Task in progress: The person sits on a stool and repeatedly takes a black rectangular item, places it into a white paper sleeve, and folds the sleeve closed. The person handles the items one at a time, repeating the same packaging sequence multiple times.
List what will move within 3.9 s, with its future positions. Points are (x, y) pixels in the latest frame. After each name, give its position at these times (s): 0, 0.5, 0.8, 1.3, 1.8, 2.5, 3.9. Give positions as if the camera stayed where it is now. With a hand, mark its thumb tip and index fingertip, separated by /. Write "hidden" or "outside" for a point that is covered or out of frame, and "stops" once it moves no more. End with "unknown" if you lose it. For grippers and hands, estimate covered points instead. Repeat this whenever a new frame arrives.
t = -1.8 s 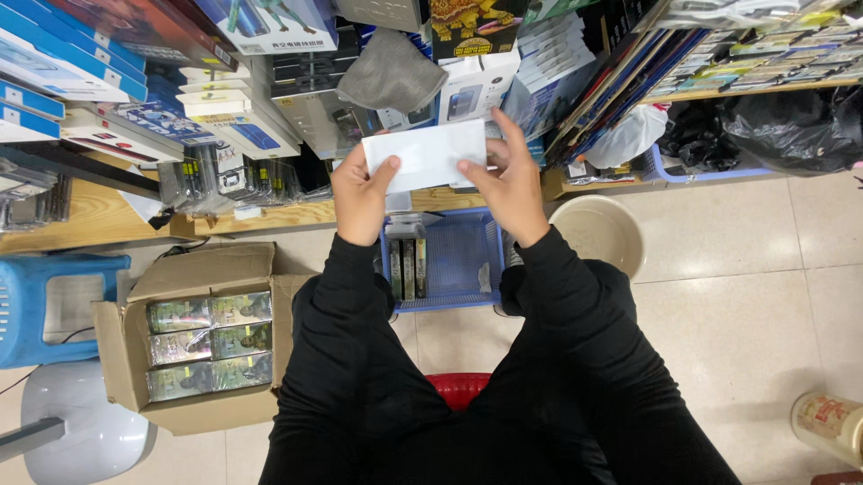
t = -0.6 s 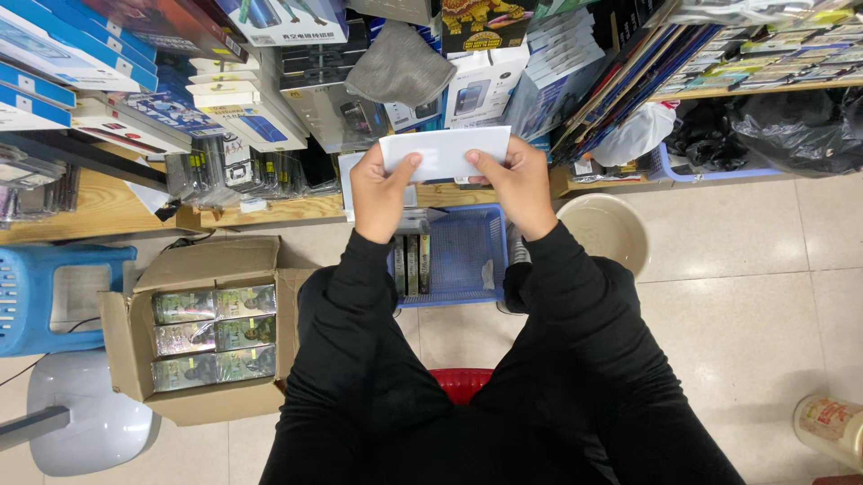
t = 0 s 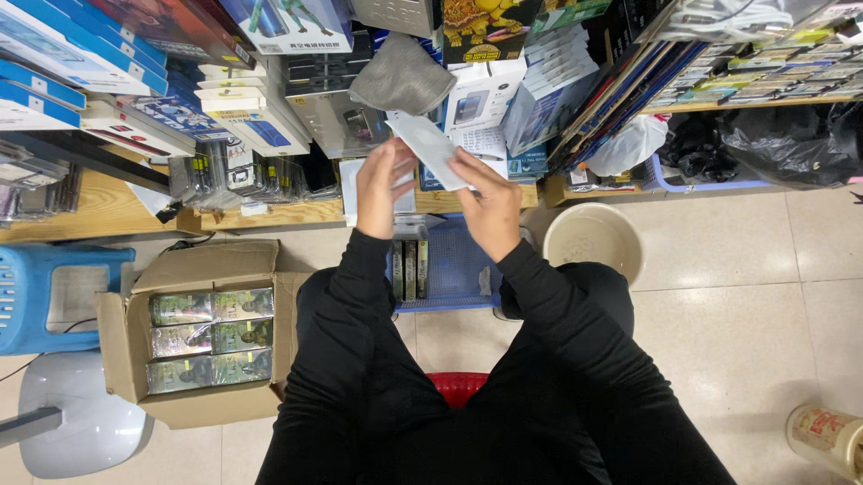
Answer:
white paper sleeve with screen protector inside: (430, 150) (367, 149) (328, 194) (325, 188) (326, 163) (348, 186) (348, 186)
white paper sleeve: hidden hidden (393, 177) (393, 177) (392, 156) (402, 158) (401, 209)
left hand: (395, 149)/(403, 145) (372, 156)/(368, 142) (340, 195)/(335, 185) (325, 193)/(315, 171) (356, 187)/(326, 170) (352, 211)/(346, 202) (373, 169)/(443, 180)
right hand: (455, 183)/(449, 169) (457, 185)/(447, 179) (460, 192)/(456, 188) (412, 248)/(416, 257) (385, 193)/(409, 177) (416, 186)/(425, 190) (449, 231)/(436, 227)

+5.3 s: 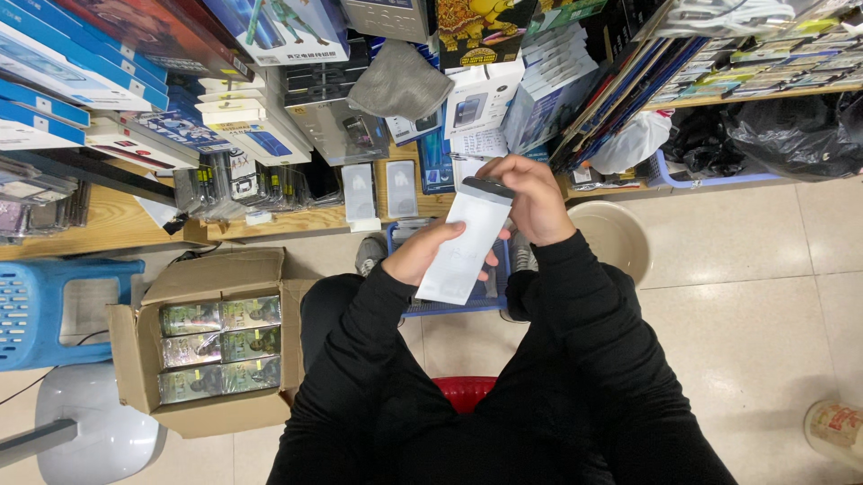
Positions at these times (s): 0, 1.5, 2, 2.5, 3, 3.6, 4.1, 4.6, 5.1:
white paper sleeve: (464, 247) (457, 240) (437, 226) (392, 202) (437, 227) (444, 234) (438, 223) (433, 216) (387, 198)
black screen protector with gorilla print: (488, 189) (464, 231) (440, 218) (396, 194) (438, 221) (450, 231) (442, 217) (436, 210) (386, 187)
left hand: (470, 230)/(501, 226) (446, 203)/(487, 207) (418, 196)/(446, 191) (359, 169)/(411, 156) (411, 181)/(447, 179) (436, 209)/(463, 199) (413, 186)/(443, 180) (402, 181)/(434, 170) (346, 163)/(403, 150)
right hand: (511, 183)/(491, 184) (516, 163)/(462, 157) (458, 229)/(441, 170) (417, 315)/(382, 271) (447, 265)/(417, 218) (458, 238)/(439, 183) (456, 219)/(454, 156) (436, 243)/(420, 182) (405, 305)/(376, 260)

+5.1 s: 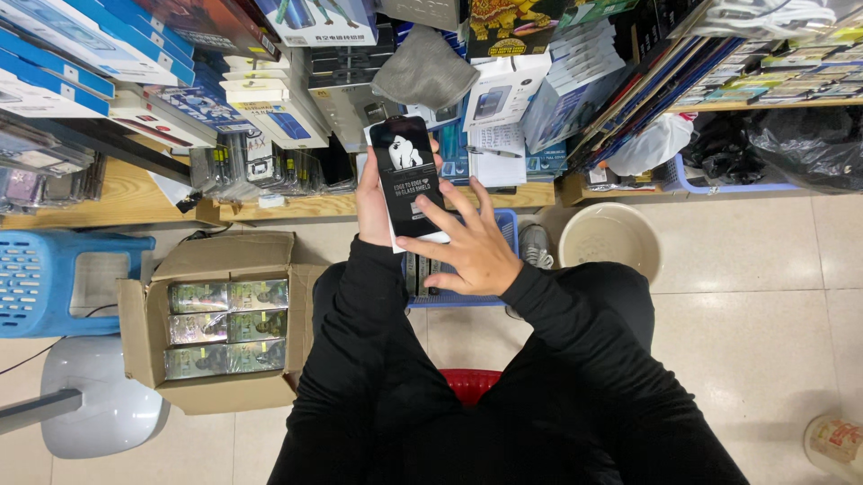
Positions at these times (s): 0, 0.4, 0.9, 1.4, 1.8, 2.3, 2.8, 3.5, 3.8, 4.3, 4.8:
white paper sleeve: (406, 189) (429, 196) (446, 205) (418, 185) (389, 173) (407, 185) (412, 191) (464, 224) (471, 195) (463, 185) (453, 180)
black screen protector with gorilla print: (409, 176) (431, 188) (448, 198) (420, 181) (387, 165) (415, 172) (423, 183) (480, 228) (483, 207) (496, 213) (519, 206)
left hand: (370, 150)/(428, 140) (408, 155)/(450, 147) (419, 168)/(439, 163) (386, 157)/(434, 144) (343, 151)/(363, 120) (367, 155)/(383, 123) (389, 155)/(404, 121) (491, 217)/(484, 157) (493, 241)/(470, 152) (495, 226)/(463, 148) (481, 205)/(454, 146)
right hand: (422, 294)/(396, 249) (488, 222)/(474, 166) (485, 220)/(472, 158) (470, 234)/(449, 183) (450, 270)/(425, 219) (450, 277)/(425, 229) (444, 297)/(416, 249) (516, 222)/(475, 184) (535, 194)/(488, 167) (526, 198)/(489, 161) (571, 167)/(505, 151)

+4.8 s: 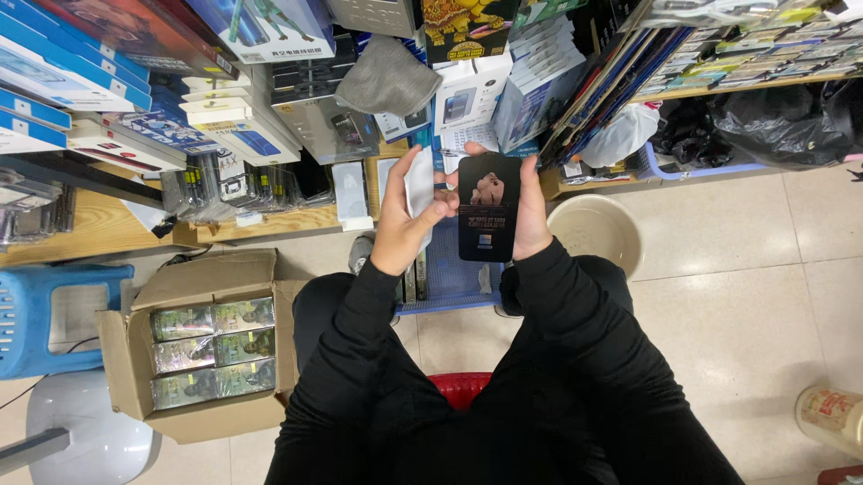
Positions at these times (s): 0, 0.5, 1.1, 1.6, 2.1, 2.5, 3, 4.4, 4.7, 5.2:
white paper sleeve: (419, 187) (420, 187) (418, 186) (417, 186) (447, 203) (439, 236) (438, 237) (454, 261) (444, 237) (434, 234)
black screen protector with gorilla print: (488, 207) (485, 207) (485, 207) (486, 208) (468, 188) (453, 202) (449, 208) (479, 235) (510, 202) (504, 191)
left hand: (448, 210)/(418, 153) (449, 208)/(418, 157) (449, 209)/(417, 157) (451, 210)/(416, 157) (480, 221)/(449, 169) (425, 197)/(459, 195) (420, 198)/(467, 200) (453, 222)/(500, 228) (449, 200)/(456, 215) (434, 194)/(437, 193)
right hand: (535, 165)/(471, 153) (530, 159)/(467, 150) (528, 160)/(467, 149) (531, 164)/(470, 150) (487, 167)/(478, 140) (493, 174)/(486, 150) (484, 188)/(481, 156) (524, 205)/(467, 169) (550, 173)/(495, 139) (541, 149)/(488, 135)

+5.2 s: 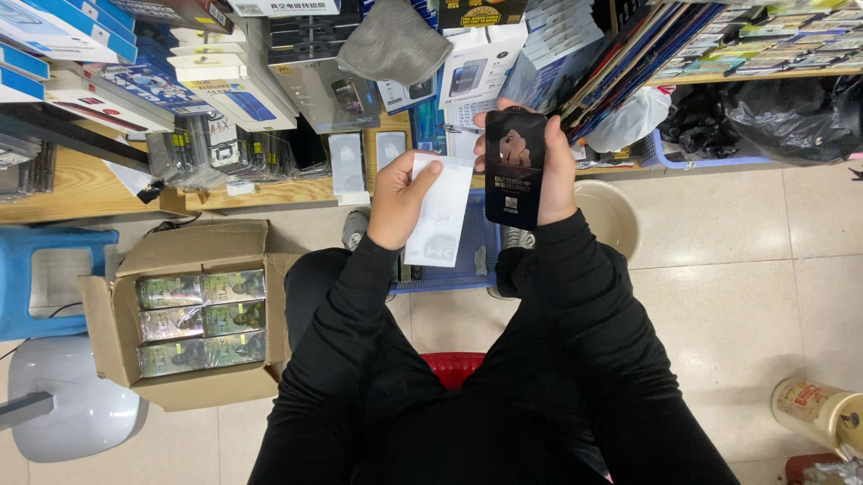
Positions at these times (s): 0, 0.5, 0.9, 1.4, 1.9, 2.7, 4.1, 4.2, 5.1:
white paper sleeve: (438, 210) (442, 210) (435, 208) (436, 207) (434, 211) (444, 211) (479, 242) (479, 242) (446, 215)
black screen protector with gorilla print: (514, 168) (524, 168) (507, 186) (497, 202) (496, 203) (526, 165) (520, 156) (517, 156) (453, 160)
left hand: (441, 169)/(444, 167) (451, 184)/(450, 187) (446, 182)/(447, 178) (449, 188)/(446, 177) (450, 195)/(447, 180) (455, 190)/(457, 196) (495, 225)/(498, 227) (495, 223)/(499, 225) (453, 176)/(451, 181)
right hand: (556, 126)/(500, 109) (570, 120)/(516, 107) (519, 154)/(462, 140) (483, 173)/(454, 147) (485, 173)/(459, 145) (573, 114)/(516, 104) (576, 107)/(527, 86) (572, 109)/(524, 83) (462, 192)/(454, 153)

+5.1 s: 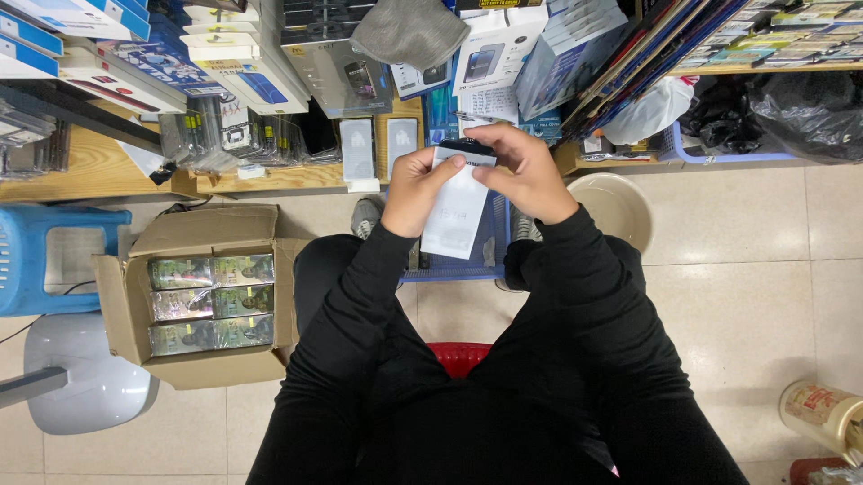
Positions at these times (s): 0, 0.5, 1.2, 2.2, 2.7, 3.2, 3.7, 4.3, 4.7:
white paper sleeve: (457, 203) (458, 197) (451, 198) (455, 184) (451, 138) (460, 142) (461, 132) (446, 127) (447, 129)
left hand: (466, 164)/(463, 169) (467, 166)/(465, 161) (470, 176)/(464, 158) (464, 177)/(459, 162) (425, 144)/(409, 124) (453, 152)/(418, 139) (424, 133)/(426, 126) (404, 126)/(401, 106) (388, 129)/(382, 95)
right hand: (475, 180)/(468, 139) (472, 177)/(466, 150) (472, 176)/(467, 163) (480, 168)/(476, 139) (475, 142)/(484, 136) (464, 154)/(507, 140) (491, 134)/(499, 124) (481, 148)/(524, 90) (472, 156)/(477, 121)

